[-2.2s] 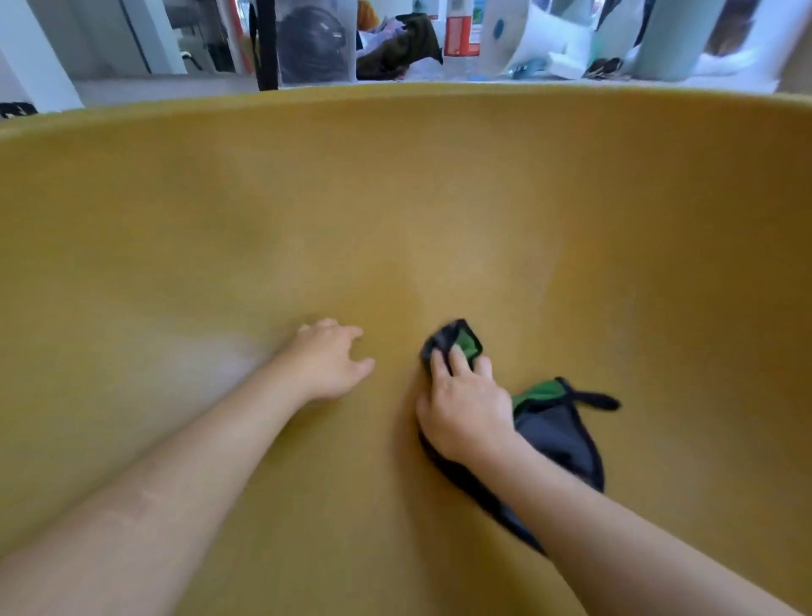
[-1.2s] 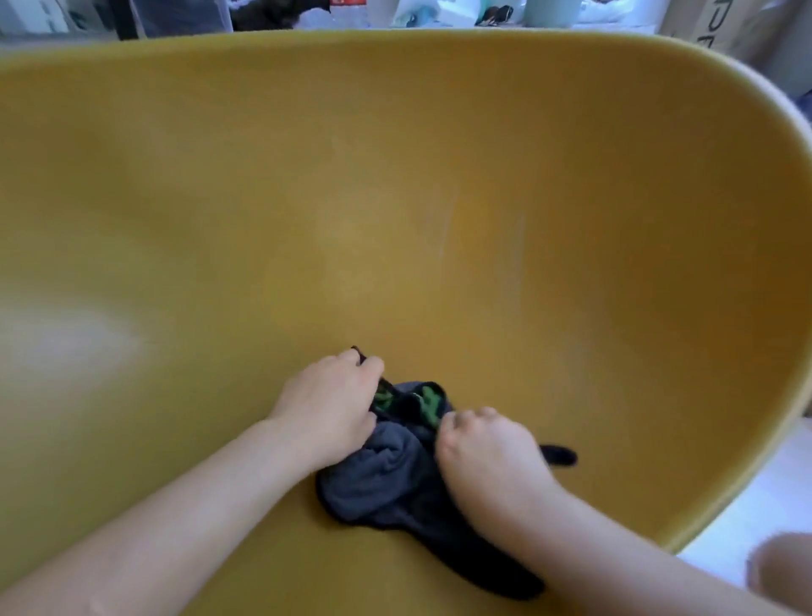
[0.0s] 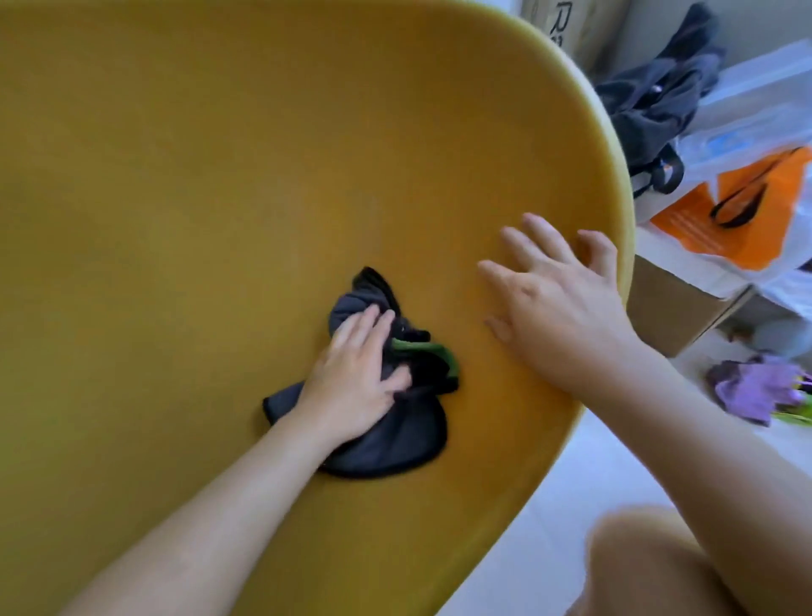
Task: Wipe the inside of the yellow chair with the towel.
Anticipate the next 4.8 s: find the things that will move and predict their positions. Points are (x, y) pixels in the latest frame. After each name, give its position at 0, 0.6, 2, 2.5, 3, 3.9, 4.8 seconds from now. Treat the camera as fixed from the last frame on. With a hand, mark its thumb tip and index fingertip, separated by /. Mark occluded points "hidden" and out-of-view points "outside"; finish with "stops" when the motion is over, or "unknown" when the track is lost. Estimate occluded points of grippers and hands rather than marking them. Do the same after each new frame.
dark gray and green towel: (387, 406) (511, 434) (395, 349) (310, 327) (255, 321) (214, 237) (277, 372)
left hand: (413, 360)/(393, 303) (536, 401)/(524, 327) (424, 295)/(391, 242) (334, 279)/(298, 241) (330, 286)/(297, 236) (264, 215)/(229, 158) (215, 311)/(226, 270)
right hand: (489, 305)/(479, 259) (546, 268)/(579, 195) (545, 181)/(580, 83) (416, 261)/(425, 201) (359, 260)/(365, 221) (363, 283)/(352, 248) (235, 309)/(297, 267)

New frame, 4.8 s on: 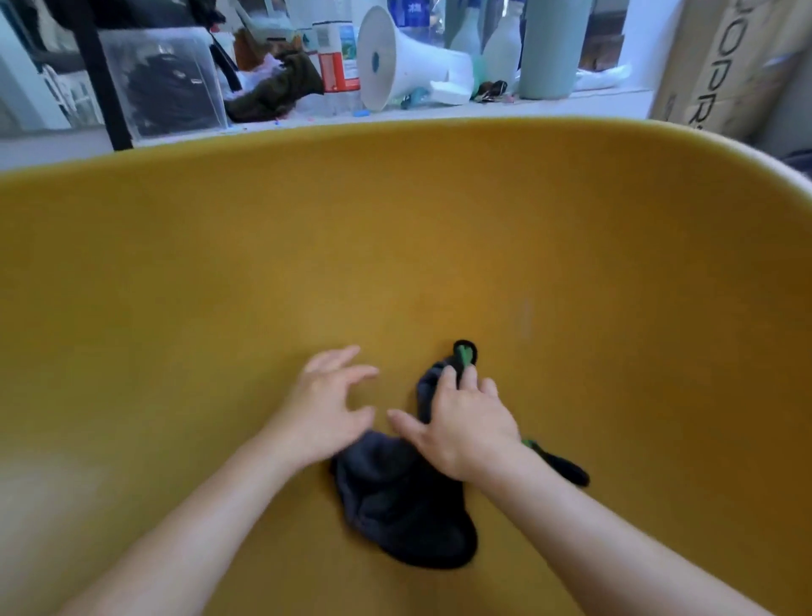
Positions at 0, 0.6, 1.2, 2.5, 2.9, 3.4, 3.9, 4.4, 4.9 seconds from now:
dark gray and green towel: (425, 483) (436, 420) (442, 268) (484, 340) (509, 457) (561, 396) (648, 370) (649, 411) (727, 447)
left hand: (379, 414)/(383, 364) (350, 431)/(324, 363) (349, 435)/(332, 367) (344, 428)/(337, 371) (398, 464)/(375, 396) (428, 468)/(400, 400) (459, 464)/(461, 427) (605, 468)/(591, 402) (786, 462)/(774, 367)
right hand: (393, 409)/(447, 365) (396, 361)/(378, 343) (448, 200)/(445, 152) (450, 294)/(428, 262) (468, 431)/(444, 378) (520, 357)/(517, 331) (622, 361)/(616, 312) (632, 415)/(618, 352) (809, 292)/outside

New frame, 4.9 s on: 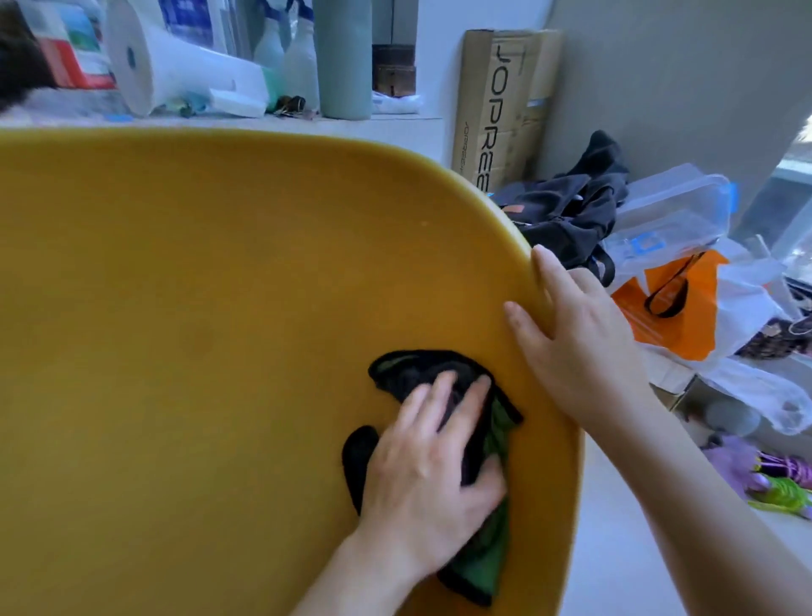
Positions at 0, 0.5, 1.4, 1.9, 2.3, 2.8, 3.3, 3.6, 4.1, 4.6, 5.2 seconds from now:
dark gray and green towel: (463, 451) (444, 367) (347, 282) (362, 302) (282, 309) (236, 280) (263, 257) (72, 267) outside (153, 278) (398, 336)
left hand: (504, 454)/(493, 369) (457, 324)/(431, 263) (404, 232)/(371, 186) (418, 262)/(406, 205) (277, 278)/(272, 234) (275, 240)/(290, 192) (267, 198)/(270, 139) (26, 171)/outside outside (137, 224)/(131, 135) (401, 248)/(388, 179)
right hand: (508, 299)/(533, 232) (496, 245)/(496, 203) (440, 177)/(441, 160) (439, 180)/(445, 165) (334, 158)/(345, 127) (319, 166)/(311, 121) (323, 166)/(317, 122) (318, 159)/(317, 124) (322, 173)/(314, 122) (379, 191)/(369, 140) (444, 202)/(430, 161)

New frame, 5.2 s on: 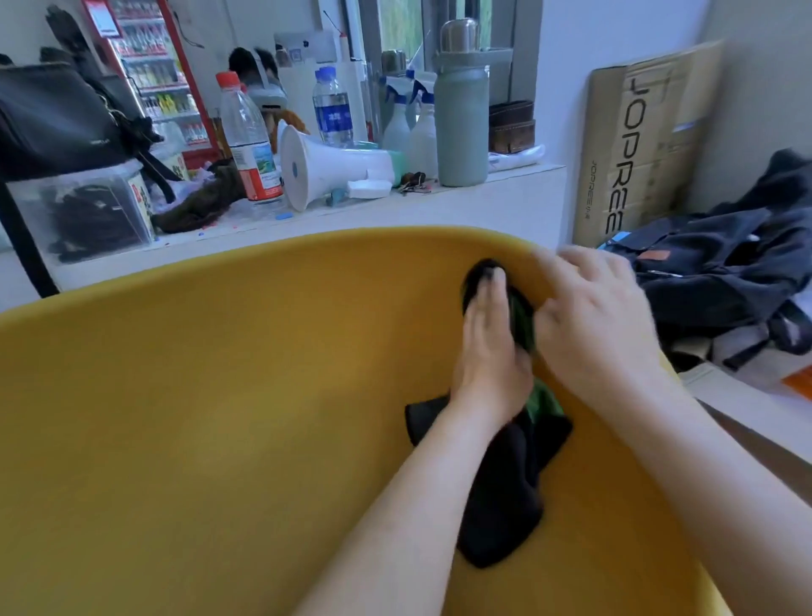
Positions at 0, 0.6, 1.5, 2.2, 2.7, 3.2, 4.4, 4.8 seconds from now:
dark gray and green towel: (507, 432) (524, 481) outside outside outside outside (612, 423) (573, 354)
left hand: (512, 337)/(499, 271) (593, 506)/(640, 416) outside outside outside outside (658, 367)/(670, 348) (601, 285)/(612, 268)
right hand: (559, 303)/(544, 256) (641, 326)/(609, 285) (699, 535)/(704, 460) outside outside outside (651, 506)/(679, 502) (618, 312)/(629, 319)

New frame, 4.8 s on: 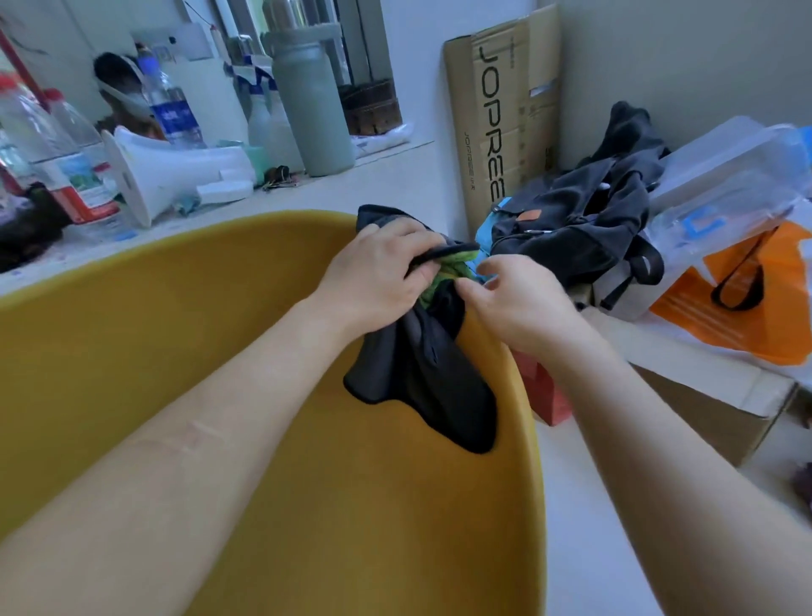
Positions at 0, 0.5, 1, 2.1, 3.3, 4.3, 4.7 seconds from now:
dark gray and green towel: (425, 330) (406, 314) (325, 304) (104, 369) outside outside hidden
left hand: (435, 257)/(447, 237) (419, 239)/(424, 220) (341, 205)/(346, 196) (72, 270)/(75, 275) outside unknown
right hand: (454, 281)/(473, 285) (449, 312)/(464, 292) (446, 242)/(452, 216) (264, 254)/(254, 203) outside unknown

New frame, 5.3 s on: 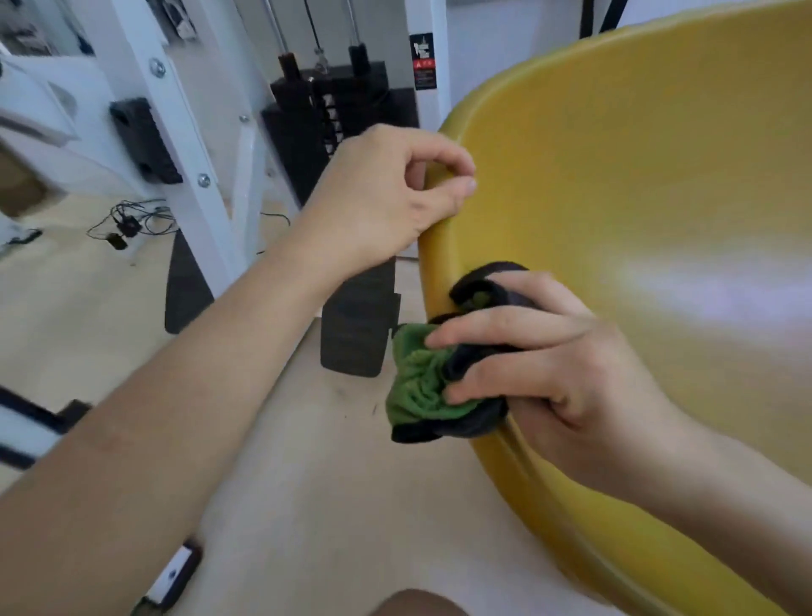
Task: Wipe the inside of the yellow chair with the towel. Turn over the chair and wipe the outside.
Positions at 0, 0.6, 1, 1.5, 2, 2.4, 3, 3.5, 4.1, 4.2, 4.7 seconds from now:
dark gray and green towel: (450, 362) (661, 603) outside outside outside outside outside outside hidden hidden hidden
yellow plastic chair: (647, 292) (647, 292) (647, 292) (647, 292) (647, 292) (647, 292) outside outside outside outside outside
left hand: (483, 174)/(485, 171) (589, 496)/(579, 488) outside/(710, 609) outside outside outside/(645, 568) outside outside/(717, 444) unknown
right hand: (509, 354)/(448, 382) outside/(634, 597) outside outside outside (733, 609)/(687, 554) outside outside unknown

